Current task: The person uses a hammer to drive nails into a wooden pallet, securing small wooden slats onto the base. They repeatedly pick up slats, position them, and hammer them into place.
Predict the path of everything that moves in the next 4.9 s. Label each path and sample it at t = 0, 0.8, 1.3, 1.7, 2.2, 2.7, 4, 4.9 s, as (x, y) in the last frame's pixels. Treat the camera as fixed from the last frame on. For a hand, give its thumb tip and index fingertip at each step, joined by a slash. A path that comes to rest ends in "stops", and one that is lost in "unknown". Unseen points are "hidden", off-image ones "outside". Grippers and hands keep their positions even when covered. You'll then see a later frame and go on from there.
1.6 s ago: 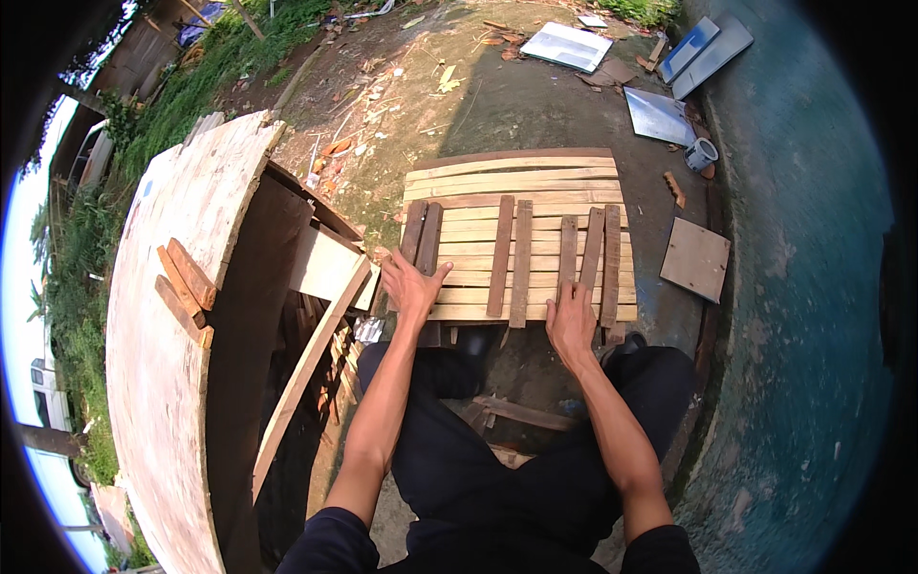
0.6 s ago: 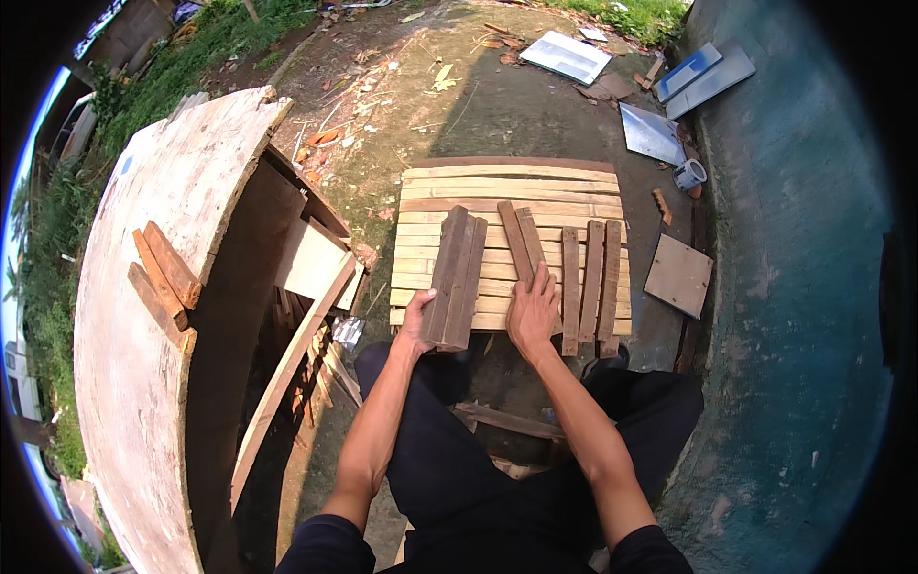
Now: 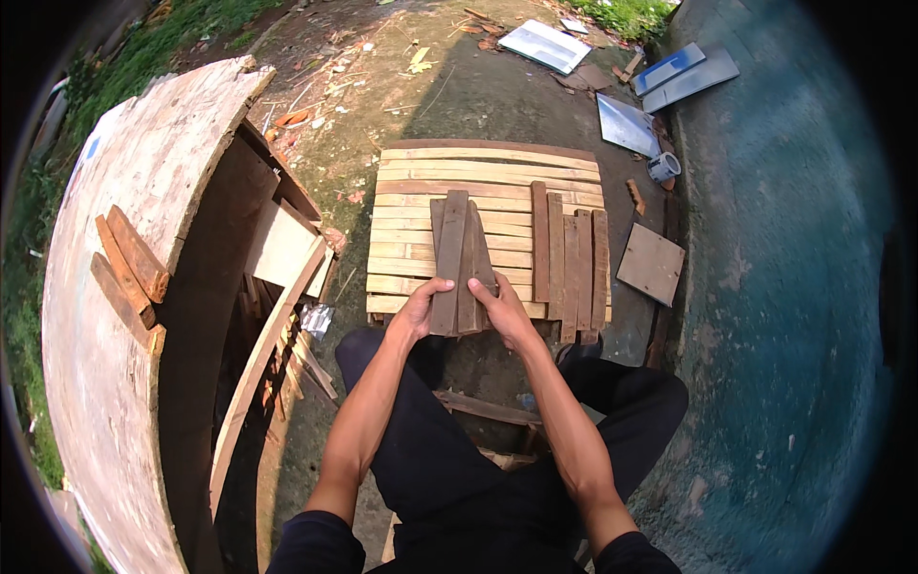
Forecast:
claw hammer with wooden handle: hidden hidden hidden hidden hidden hidden (600, 374) (570, 369)
gray-brown wooden slat: (449, 263) (399, 236) (395, 241) (425, 249) (395, 254) (393, 249) (399, 257) (399, 257)
dark brown wooden slat: (465, 270) (427, 254) (418, 256) (437, 266) (434, 258) stops
brown wooden slat: (438, 237) (470, 272) (461, 259) (476, 253) (474, 257) (478, 258) (469, 257) (470, 264)
dark brown wooden slat: (480, 258) (500, 249) (500, 256) (500, 256) (500, 256) (496, 244) (517, 259) (517, 259)
left hand: (449, 282)/(467, 278) (430, 257)/(424, 255) (429, 267)/(412, 260) (440, 275)/(423, 268) (404, 263)/(388, 254) (437, 273)/(414, 251) (492, 320)/(492, 294) (607, 362)/(613, 345)
right hand: (473, 281)/(484, 272) (515, 291)/(525, 271) (473, 308)/(485, 289) (483, 295)/(498, 278) (490, 296)/(494, 276) (506, 284)/(515, 272) (659, 374)/(664, 365) (578, 381)/(580, 365)

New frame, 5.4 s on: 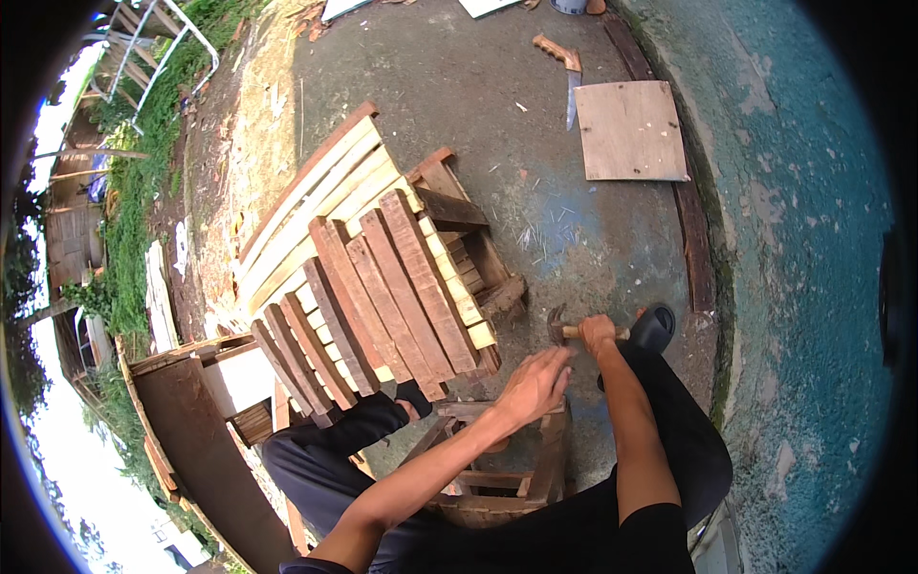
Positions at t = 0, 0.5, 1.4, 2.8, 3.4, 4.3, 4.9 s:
claw hammer with wooden handle: (581, 331) (627, 342) (389, 244) (296, 207) stops
brown wooden slat: (318, 352) (318, 352) (318, 352) (328, 375) (321, 429) (256, 507) (208, 490)
brown wooden slat: (396, 319) (396, 319) (396, 319) (396, 319) (387, 326) (271, 564) (224, 496)
left hand: (566, 372)/(569, 353) (417, 425)/(415, 408) (380, 394)/(355, 371) (329, 380)/(347, 364) (325, 432)/(336, 416) (233, 490)/(259, 480) (209, 495)/(202, 462)
right hand: (586, 336)/(587, 334) (608, 364)/(622, 363) (420, 273)/(445, 250) (420, 341)/(429, 318) (450, 369)/(446, 338) (238, 547)/(237, 491) (243, 485)/(215, 453)

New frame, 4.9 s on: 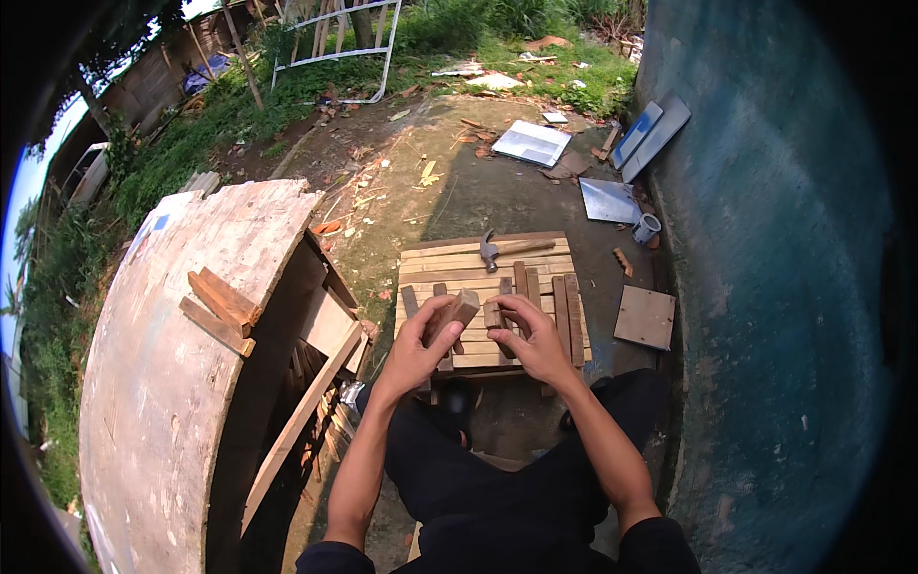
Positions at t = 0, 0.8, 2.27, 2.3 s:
brown wooden slat: (496, 324) (481, 323) (471, 317) (471, 318)
right hand: (490, 335)/(491, 302) (473, 315)/(474, 291) (468, 328)/(473, 304) (468, 328)/(473, 304)

